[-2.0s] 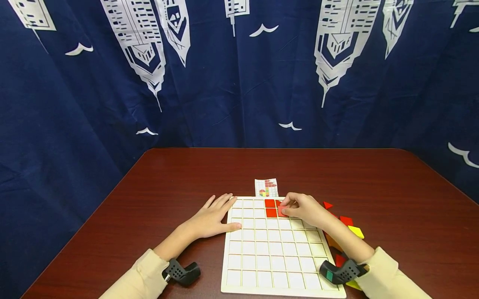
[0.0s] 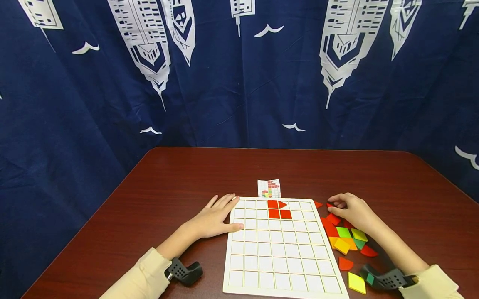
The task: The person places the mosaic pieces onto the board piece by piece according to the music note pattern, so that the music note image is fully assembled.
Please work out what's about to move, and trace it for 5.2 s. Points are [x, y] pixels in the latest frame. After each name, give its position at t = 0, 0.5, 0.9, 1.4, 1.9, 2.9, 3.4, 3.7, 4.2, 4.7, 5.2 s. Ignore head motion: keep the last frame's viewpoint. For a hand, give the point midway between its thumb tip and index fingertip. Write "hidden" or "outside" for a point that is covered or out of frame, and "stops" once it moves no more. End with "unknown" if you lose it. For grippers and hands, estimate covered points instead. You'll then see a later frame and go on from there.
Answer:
red triangle tile: [330, 206] [332, 205] [332, 204] [334, 206] [323, 197] [295, 212] stops
right hand: [333, 207] [335, 208] [335, 207] [334, 208] [324, 199] [300, 212] [300, 215] [300, 215] [303, 214] [329, 212] [337, 220]

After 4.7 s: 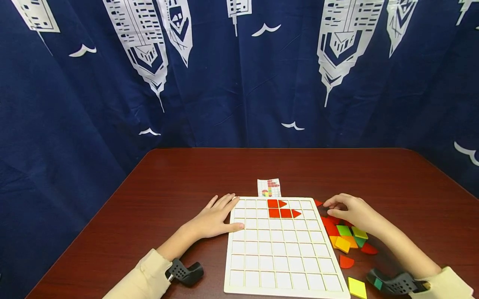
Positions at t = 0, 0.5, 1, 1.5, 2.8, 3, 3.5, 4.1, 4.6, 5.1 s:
red square tile: [334, 219] [334, 219] [333, 216] [333, 213] [303, 204] [291, 208] [278, 217] [277, 217] [276, 222] [276, 222]
right hand: [329, 211] [337, 218] [337, 217] [336, 214] [307, 203] [296, 207] [285, 216] [283, 215] [282, 218] [283, 220]

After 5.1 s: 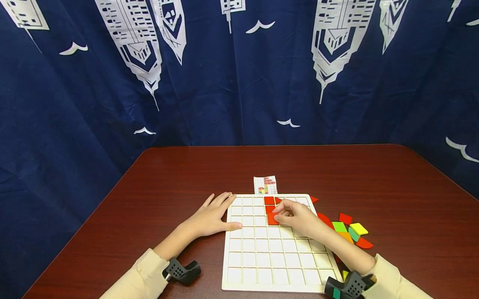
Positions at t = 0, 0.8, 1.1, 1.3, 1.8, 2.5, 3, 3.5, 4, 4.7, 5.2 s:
red square tile: [345, 218] [345, 218] [345, 218] [345, 218] [345, 218] [345, 218] [345, 218] [345, 217] [346, 216] [318, 211] [288, 213]
right hand: [279, 217] [277, 219] [276, 219] [276, 219] [278, 222] [329, 209] [349, 215] [348, 219] [349, 216] [321, 208] [293, 211]

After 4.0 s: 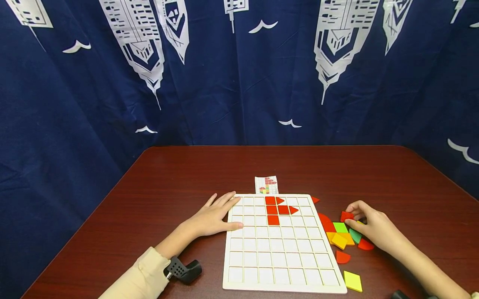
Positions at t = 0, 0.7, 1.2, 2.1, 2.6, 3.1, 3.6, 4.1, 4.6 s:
red square tile: [347, 217] [319, 211] [290, 213] [286, 219] stops
right hand: [350, 217] [322, 208] [294, 211] [288, 220] [288, 221] [293, 219] [327, 207] [332, 225] [331, 226]

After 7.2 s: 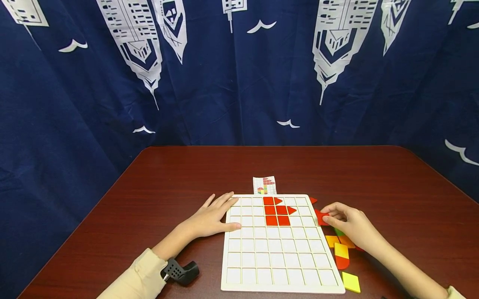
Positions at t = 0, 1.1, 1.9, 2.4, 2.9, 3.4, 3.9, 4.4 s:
red square tile: [323, 218] [296, 220] stops
right hand: [325, 216] [299, 217] [301, 220] [323, 215] [326, 208] [319, 199] [316, 201] [316, 202]

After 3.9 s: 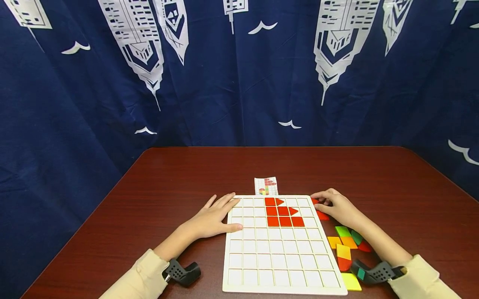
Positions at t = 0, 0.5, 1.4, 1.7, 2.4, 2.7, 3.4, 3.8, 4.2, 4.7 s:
red triangle tile: [315, 201] [315, 202] [318, 208] [316, 217] [311, 221] stops
right hand: [317, 202] [318, 203] [321, 207] [320, 216] [316, 221] [315, 221] [314, 224] [316, 215] [340, 211] [340, 236]

